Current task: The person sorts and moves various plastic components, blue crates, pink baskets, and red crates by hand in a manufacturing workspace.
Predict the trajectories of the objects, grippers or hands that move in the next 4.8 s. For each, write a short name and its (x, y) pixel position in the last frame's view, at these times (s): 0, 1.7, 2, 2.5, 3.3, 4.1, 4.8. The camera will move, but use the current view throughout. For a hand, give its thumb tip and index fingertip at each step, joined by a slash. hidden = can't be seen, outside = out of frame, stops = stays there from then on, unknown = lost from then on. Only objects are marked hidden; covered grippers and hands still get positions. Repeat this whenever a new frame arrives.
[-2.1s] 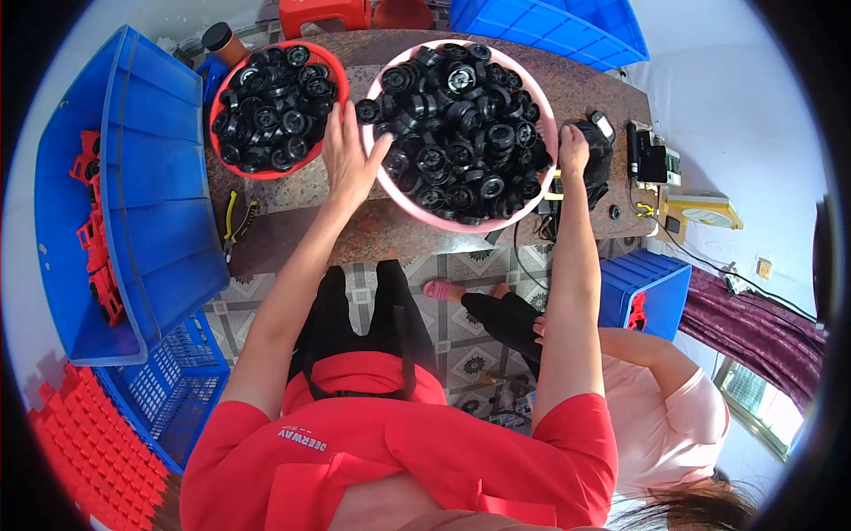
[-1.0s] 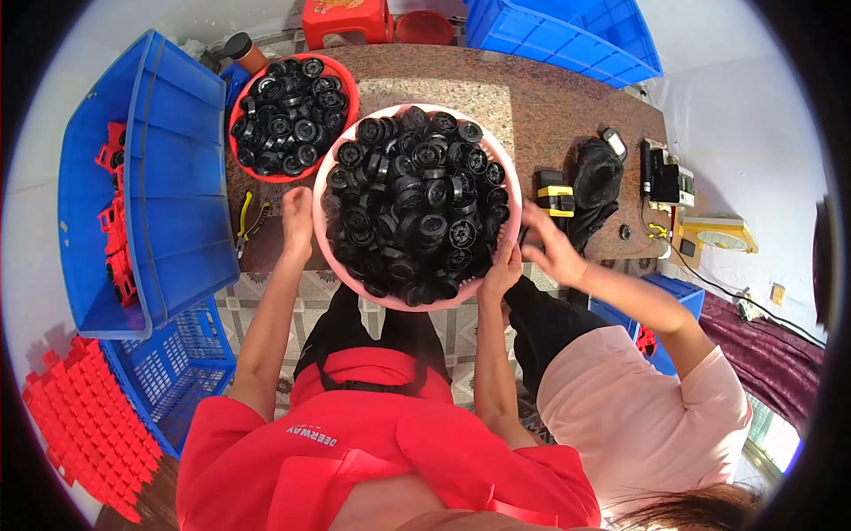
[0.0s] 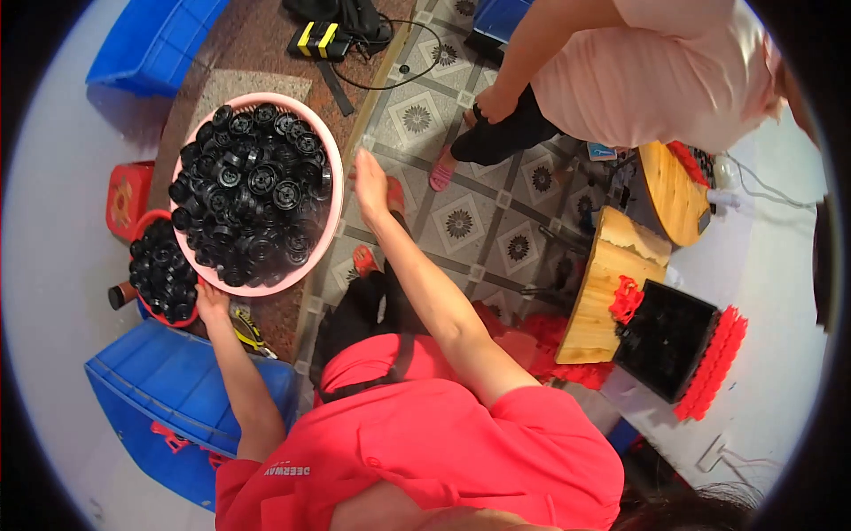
pink basket of black wheels: (257, 194) (264, 182) (256, 194) (254, 198) (236, 225) stops
black toy wheel: hidden outside hidden hidden (406, 60) (377, 68) (300, 97)
left hand: (193, 284)/(202, 271) (234, 293)/(238, 284) (231, 302)/(238, 293) (218, 306)/(228, 289) (445, 153)/(415, 134) (462, 155)/(432, 136) (436, 208)/(417, 217)
right hand: (361, 152)/(358, 147) outside (300, 94)/(277, 73) (388, 137)/(382, 128) (424, 89)/(420, 76) (484, 117)/(487, 119) (300, 94)/(288, 88)

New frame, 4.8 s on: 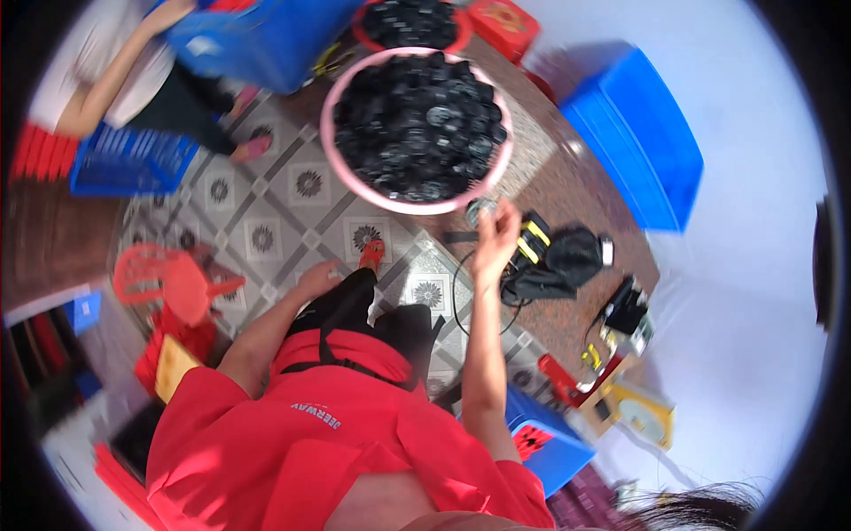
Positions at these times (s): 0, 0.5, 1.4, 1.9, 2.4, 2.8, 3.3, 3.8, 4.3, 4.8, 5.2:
small red plastic chair: (173, 283) (173, 283) (173, 283) (189, 266) (201, 274) (216, 270) (251, 316) (275, 312) (263, 323) (245, 334) (248, 327)
left hand: (338, 281)/(337, 261) (351, 368)/(342, 362) (333, 379)/(333, 378) (321, 365)/(320, 367) (325, 363)/(327, 365) (319, 382)/(319, 382) (274, 374)/(288, 369) (291, 345)/(298, 339) (289, 364)/(297, 370) (285, 359)/(278, 378) (292, 344)/(283, 356)
right hand: (484, 211)/(495, 203) (462, 88)/(471, 81) (193, 322)/(190, 324) (144, 256)/(130, 242) (157, 264)/(160, 255) (197, 281)/(201, 275) (249, 345)/(254, 341) (268, 242)/(272, 237) (275, 274)/(278, 272) (274, 282)/(272, 277) (245, 189)/(245, 186)

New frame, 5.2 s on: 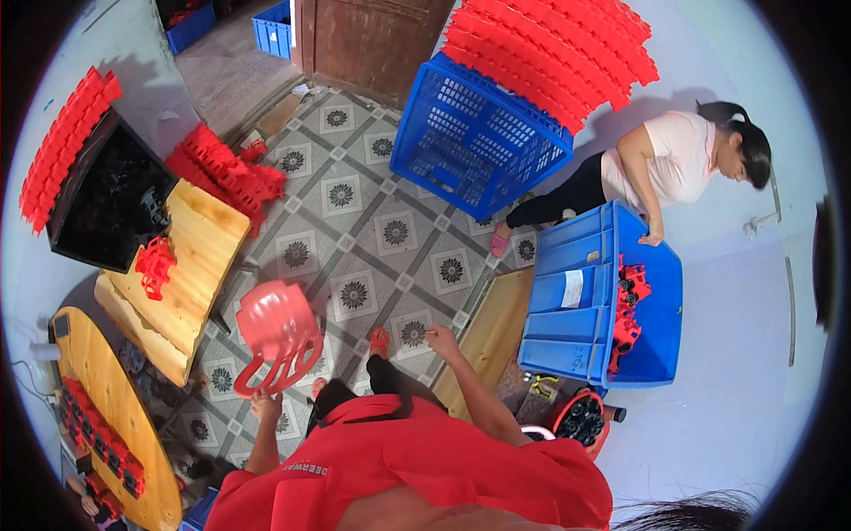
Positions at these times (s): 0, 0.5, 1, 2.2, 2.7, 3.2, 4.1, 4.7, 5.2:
brown wooden door: (372, 42) (372, 42) (372, 42) outside outside outside stops
blue perforated crate: (476, 139) (476, 139) (476, 139) (476, 139) (476, 139) (476, 139) (440, 120) (434, 115) (418, 118)
stack of red plastic car shells: (548, 56) (548, 56) (548, 56) (548, 56) (548, 56) (548, 56) (524, 77) (516, 73) (511, 62)
left hand: (281, 393)/(264, 381) (292, 261)/(277, 248) (399, 27)/(388, 17) outside outside outside (467, 55)/(463, 53) (458, 56)/(456, 56) (465, 64)/(466, 66)
right hand: (425, 334)/(426, 327) (416, 229)/(415, 225) (425, 204)/(426, 203) (433, 184)/(437, 184) (418, 186)/(423, 190) (449, 108)/(449, 121) (455, 95)/(453, 103) (445, 88)/(441, 98) (438, 92)/(439, 102)

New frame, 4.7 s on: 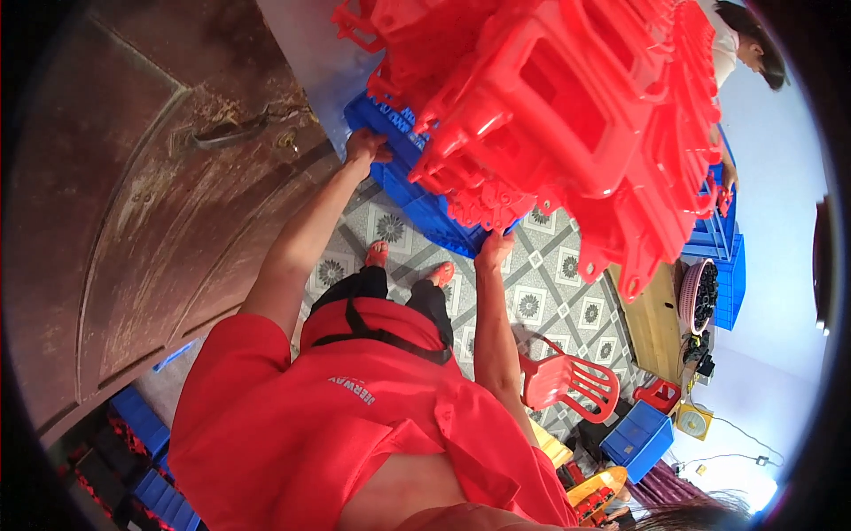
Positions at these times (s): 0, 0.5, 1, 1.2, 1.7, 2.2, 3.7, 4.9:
blue perforated crate: (425, 186) (426, 209) (498, 149) (510, 155) stops
stack of red plastic car shells: (552, 119) (493, 83) (478, 12) (518, 12) stops
blue bin of red toy cars: (714, 212) (714, 212) (714, 212) (714, 212) (714, 212) (722, 205) (701, 179) (677, 157)
left hand: (386, 133)/(381, 135) (396, 125)/(394, 122) (321, 133)/(322, 129) (328, 154)/(329, 162) (563, 216)/(558, 213) (696, 147)/(682, 130) (696, 167)/(681, 149) (633, 178)/(623, 168)
right hand: (497, 215)/(496, 219) (495, 224)/(496, 221) (485, 222)/(475, 220) (515, 282)/(504, 281) (612, 316)/(609, 312) (697, 268)/(698, 268) (737, 230)/(727, 223) (640, 297)/(635, 300)

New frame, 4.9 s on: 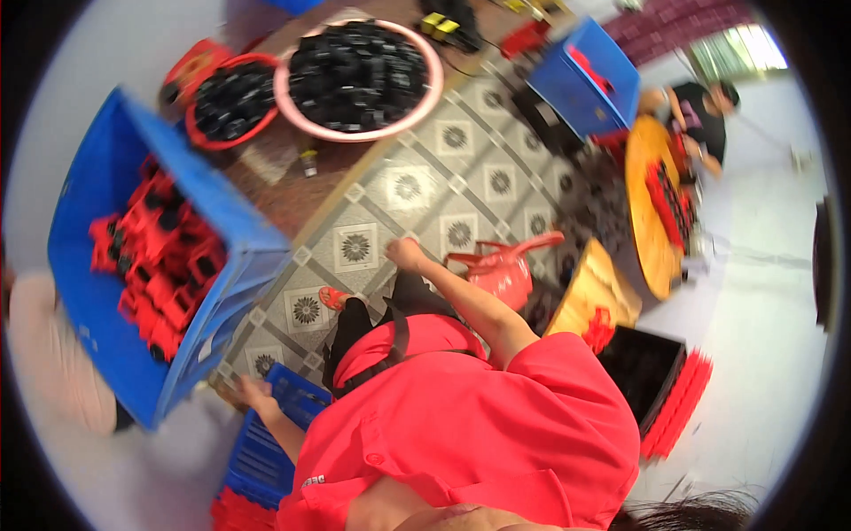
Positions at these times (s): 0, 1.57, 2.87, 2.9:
small red plastic chair: (503, 272) (483, 268) (487, 234) (484, 235)
left hand: (243, 372)/(239, 372) (524, 99)/(521, 98) (501, 259)/(509, 259) (497, 260)/(506, 260)
right hand: (386, 254)/(391, 254) (462, 251)/(465, 247) (553, 311)/(560, 307) (551, 312)/(559, 308)

